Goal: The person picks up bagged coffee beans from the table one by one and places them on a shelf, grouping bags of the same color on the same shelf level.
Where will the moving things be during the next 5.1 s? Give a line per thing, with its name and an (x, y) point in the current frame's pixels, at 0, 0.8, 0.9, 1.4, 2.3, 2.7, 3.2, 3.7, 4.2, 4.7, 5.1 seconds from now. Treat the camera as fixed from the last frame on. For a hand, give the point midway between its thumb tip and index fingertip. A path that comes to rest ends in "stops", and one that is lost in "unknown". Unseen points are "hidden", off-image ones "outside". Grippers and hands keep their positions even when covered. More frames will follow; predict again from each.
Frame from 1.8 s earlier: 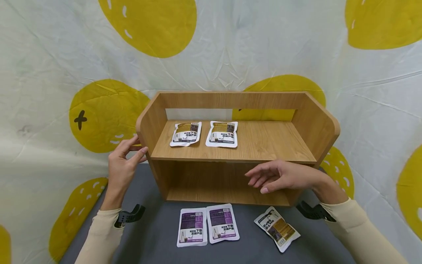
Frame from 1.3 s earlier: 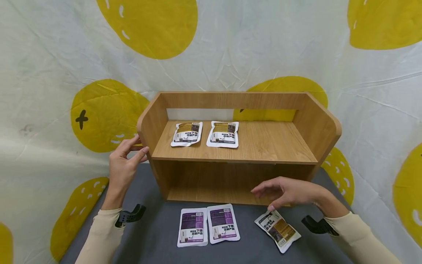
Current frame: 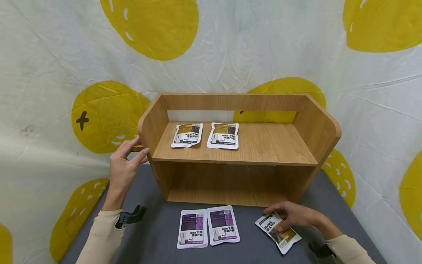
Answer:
yellow and white coffee bag: (278, 231) (276, 235) (275, 236) (271, 238) (270, 233) (264, 229) (262, 235) (259, 234) (253, 225) (252, 217) (250, 209)
right hand: (275, 222) (273, 229) (272, 228) (268, 227) (268, 220) (271, 218) (261, 221) (259, 228) (258, 221) (258, 213) (258, 206)

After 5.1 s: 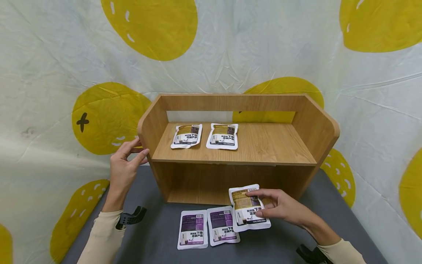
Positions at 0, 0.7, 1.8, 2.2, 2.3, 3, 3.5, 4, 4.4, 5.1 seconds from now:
yellow and white coffee bag: (249, 208) (251, 194) (255, 163) (259, 152) (260, 150) (260, 140) stops
right hand: (257, 206) (261, 191) (266, 160) (270, 150) (271, 148) (272, 138) (271, 133) stops

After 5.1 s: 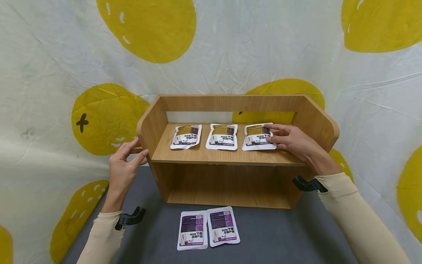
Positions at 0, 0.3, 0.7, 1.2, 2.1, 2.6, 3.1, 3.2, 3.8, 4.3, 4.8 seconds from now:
right hand: (270, 131) (270, 131) (270, 132) (274, 133) (273, 139) (263, 153) (246, 172) (244, 176) (235, 192) (235, 197) (235, 205)

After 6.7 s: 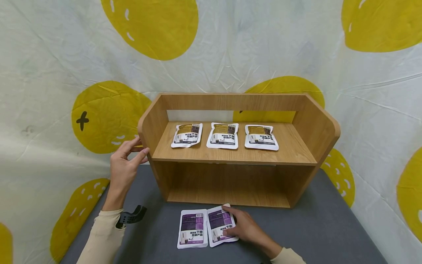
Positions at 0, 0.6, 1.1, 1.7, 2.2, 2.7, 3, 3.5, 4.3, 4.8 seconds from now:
purple and white coffee bag: (222, 224) (221, 222) (216, 217) (205, 213) (197, 208) (193, 201) (193, 199) (191, 194) (190, 187) (190, 186)
right hand: (227, 222) (230, 226) (229, 223) (216, 219) (207, 214) (205, 213) (204, 214) (202, 210) (202, 202) (207, 210)

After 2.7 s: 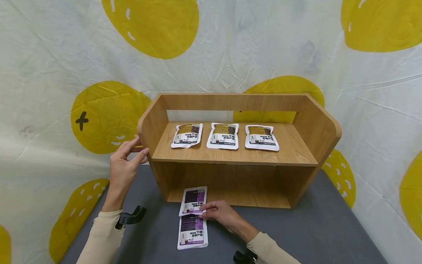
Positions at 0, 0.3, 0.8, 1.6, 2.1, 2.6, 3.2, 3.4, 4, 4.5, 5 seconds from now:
purple and white coffee bag: (193, 202) (193, 200) (191, 195) (190, 187) stops
purple and white coffee bag: (193, 230) (193, 230) (193, 230) (193, 230) (193, 230) (193, 230) (193, 229) (193, 228) (196, 222) (201, 212) (204, 208)
right hand: (205, 214) (204, 214) (201, 210) (202, 202) (207, 210) (207, 219) (199, 220) (197, 224) (205, 224) (212, 214) (215, 211)

